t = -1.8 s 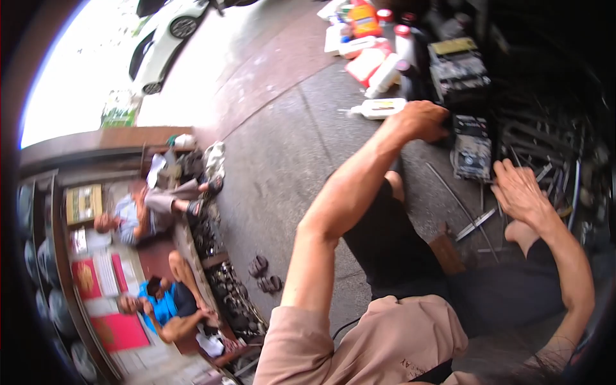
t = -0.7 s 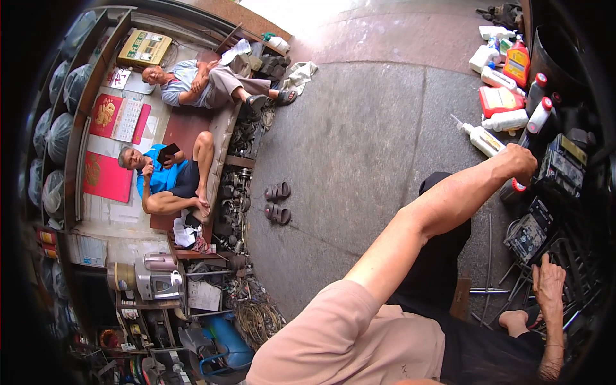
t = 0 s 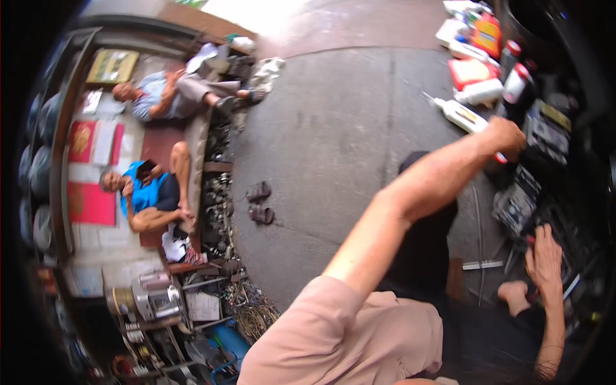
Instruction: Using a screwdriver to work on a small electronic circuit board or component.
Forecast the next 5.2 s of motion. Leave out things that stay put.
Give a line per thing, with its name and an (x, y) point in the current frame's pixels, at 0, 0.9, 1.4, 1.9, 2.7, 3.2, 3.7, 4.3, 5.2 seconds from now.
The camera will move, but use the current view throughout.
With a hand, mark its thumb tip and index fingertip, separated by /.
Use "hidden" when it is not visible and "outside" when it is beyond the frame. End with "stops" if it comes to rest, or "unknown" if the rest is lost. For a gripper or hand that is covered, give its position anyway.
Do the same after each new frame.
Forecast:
red-handled screwdriver: (530, 240) (528, 242) (530, 240) (531, 239) (526, 240) (523, 236) (529, 238) (517, 227) (514, 224)
left hand: (514, 160)/(511, 151) (506, 152)/(511, 138) (500, 146)/(504, 133) (503, 150)/(507, 136) (505, 152)/(509, 137) (508, 156)/(513, 138) (501, 145)/(506, 130) (508, 153)/(507, 139) (508, 157)/(511, 142)
right hand: (536, 245)/(538, 233) (528, 253)/(536, 249) (533, 246)/(541, 243) (531, 245)/(540, 241) (530, 255)/(535, 246) (523, 256)/(529, 248) (532, 246)/(536, 240) (523, 235)/(524, 235) (518, 238)/(518, 232)

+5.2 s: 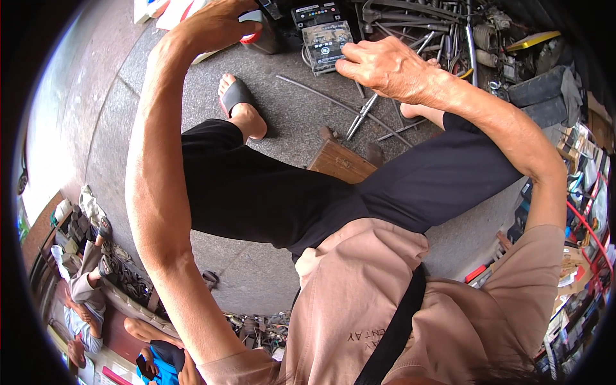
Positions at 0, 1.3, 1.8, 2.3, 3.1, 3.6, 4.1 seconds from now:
red-handled screwdriver: (340, 66) (325, 68) (323, 70) (321, 70) (318, 72) stops
right hand: (362, 72)/(354, 68) (332, 73)/(333, 55) (339, 78)/(339, 66) (345, 76)/(332, 62) (340, 81)/(325, 64) (342, 77)/(329, 65) (347, 80)/(328, 69)

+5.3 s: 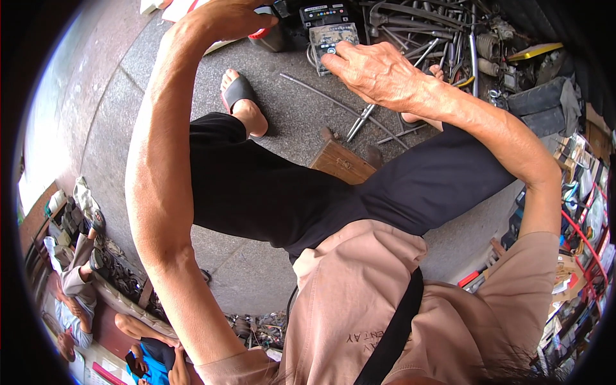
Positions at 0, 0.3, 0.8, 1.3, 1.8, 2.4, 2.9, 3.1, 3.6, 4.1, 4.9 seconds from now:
red-handled screwdriver: (328, 71) (328, 71) (340, 66) (366, 87) (304, 109) (315, 118) (341, 105) (399, 105) (404, 94) (381, 90) (371, 88)
left hand: (271, 22)/(268, 7) (274, 22)/(271, 5) (266, 24)/(263, 6) (329, 140)/(322, 121) (291, 94)/(305, 97) (316, 105)/(320, 105) (334, 97)/(353, 94) (388, 94)/(392, 98) (390, 83)/(393, 82) (361, 78)/(368, 78) (354, 80)/(361, 79)
right hand: (349, 75)/(341, 64) (347, 79)/(337, 65) (341, 71)/(359, 61) (378, 96)/(393, 88) (326, 125)/(331, 115) (356, 116)/(368, 119) (379, 97)/(366, 113) (417, 116)/(423, 115) (414, 106)/(427, 100) (395, 100)/(405, 94) (387, 99)/(397, 90)

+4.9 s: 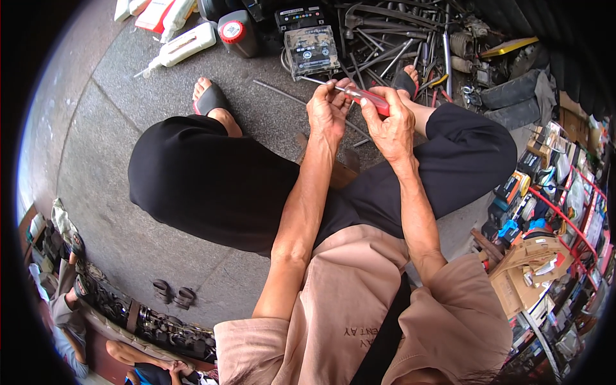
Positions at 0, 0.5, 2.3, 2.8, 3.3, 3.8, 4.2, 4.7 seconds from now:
red-handled screwdriver: (348, 91) (329, 71) (318, 74) (315, 74) (320, 75) stops
left hand: (330, 84)/(336, 83) (313, 76)/(320, 74) (310, 86)/(297, 79) stops
right hand: (366, 101)/(376, 92) (331, 75)/(347, 60) (334, 78)/(339, 62) (329, 83)/(331, 64) (326, 78)/(330, 60) (322, 85)/(328, 62) (326, 82)/(332, 64) (330, 84)/(340, 67)

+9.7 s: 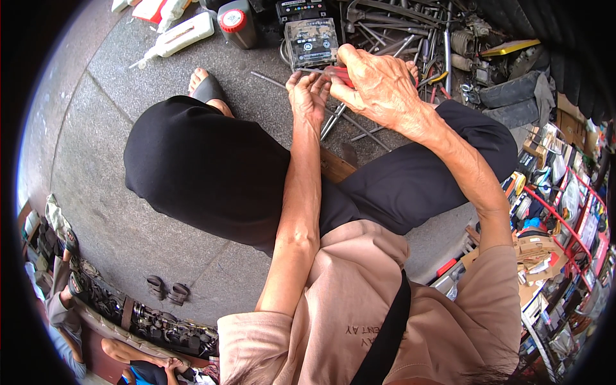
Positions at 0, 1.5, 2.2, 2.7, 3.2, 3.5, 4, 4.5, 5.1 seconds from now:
red-handled screwdriver: (327, 72) (329, 67) (324, 67) (324, 67) (327, 63) (326, 70) (326, 71) (331, 64) (331, 60)
right hand: (339, 81)/(348, 62) (338, 73)/(349, 52) (332, 81)/(346, 61) (338, 79)/(347, 63) (342, 71)/(354, 58) (339, 79)/(346, 62) (339, 81)/(348, 62) (342, 71)/(355, 59) (342, 65)/(357, 54)

